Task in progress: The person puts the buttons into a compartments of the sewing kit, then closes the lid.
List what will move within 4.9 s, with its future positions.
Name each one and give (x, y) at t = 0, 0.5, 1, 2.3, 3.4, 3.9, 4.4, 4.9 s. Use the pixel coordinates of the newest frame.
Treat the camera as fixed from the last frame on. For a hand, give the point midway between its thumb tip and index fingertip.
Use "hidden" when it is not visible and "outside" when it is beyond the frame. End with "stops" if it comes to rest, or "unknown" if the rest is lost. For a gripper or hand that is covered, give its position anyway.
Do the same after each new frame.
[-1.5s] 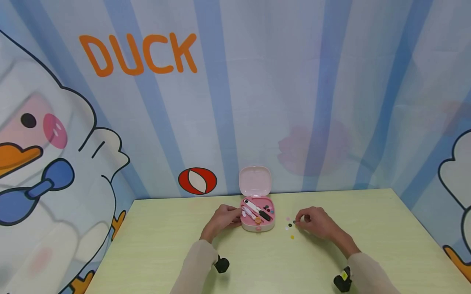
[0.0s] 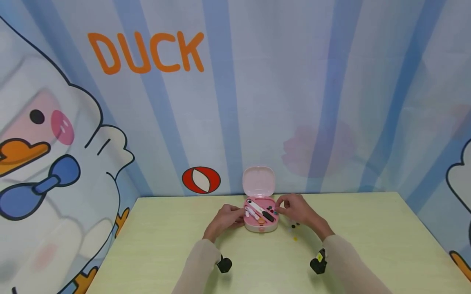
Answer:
pale cream button: (299, 229) (299, 229) (299, 229) (299, 229) (299, 229) (298, 227) (294, 219) (283, 210)
right hand: (271, 204) (270, 202) (269, 200) (291, 207) (293, 221) (293, 221) (289, 213) (278, 205)

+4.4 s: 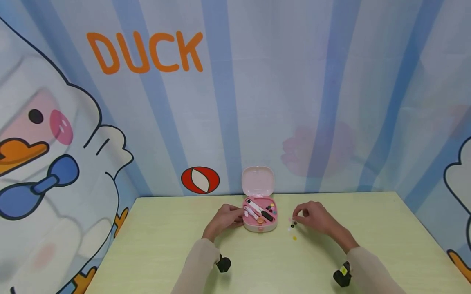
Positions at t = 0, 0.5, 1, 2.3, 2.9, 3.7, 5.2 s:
pale cream button: (293, 218) (282, 209) (271, 204) (264, 203) hidden hidden hidden
right hand: (288, 212) (277, 204) (267, 201) (261, 199) (269, 198) (283, 217) (285, 224)

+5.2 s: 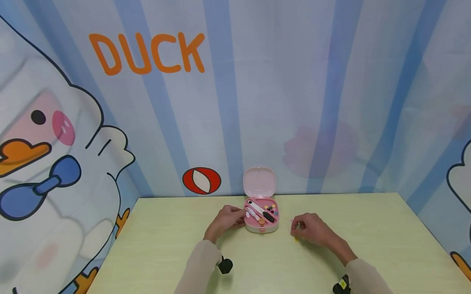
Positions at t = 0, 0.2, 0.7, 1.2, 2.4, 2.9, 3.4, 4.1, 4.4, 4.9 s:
white button: (291, 230) (291, 229) (285, 219) (276, 207) (270, 204) hidden hidden hidden hidden hidden
right hand: (286, 225) (286, 223) (281, 213) (272, 203) (266, 199) (272, 196) (286, 203) (290, 217) stops

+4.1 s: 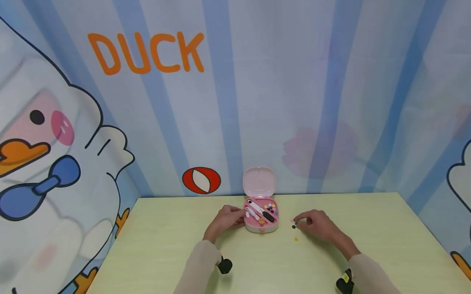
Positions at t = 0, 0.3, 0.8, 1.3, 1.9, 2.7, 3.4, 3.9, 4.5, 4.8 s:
dark gray button: (297, 224) (297, 224) (297, 224) (289, 216) (273, 206) (264, 203) (264, 202) hidden hidden hidden
right hand: (290, 217) (290, 218) (291, 219) (284, 211) (269, 201) (260, 198) (262, 197) (276, 197) (290, 215) (289, 220)

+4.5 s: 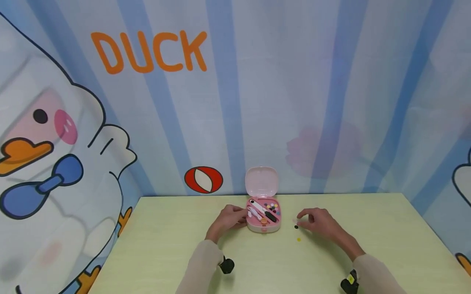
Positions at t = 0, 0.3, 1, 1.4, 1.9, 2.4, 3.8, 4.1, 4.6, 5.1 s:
black button: (296, 227) (296, 227) (295, 227) (292, 219) (282, 207) (273, 203) hidden hidden hidden hidden
right hand: (292, 215) (291, 220) (289, 221) (287, 213) (277, 203) (268, 199) (281, 200) (289, 211) (291, 228) (292, 235)

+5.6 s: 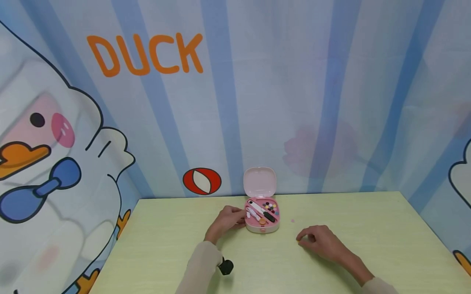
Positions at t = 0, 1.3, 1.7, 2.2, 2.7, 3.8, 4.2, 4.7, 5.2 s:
yellow button: (298, 241) (290, 226) (283, 214) (274, 204) (273, 202) hidden hidden hidden hidden
right hand: (292, 234) (286, 219) (278, 208) (269, 200) (269, 198) (274, 194) (285, 208) (287, 215) (288, 214)

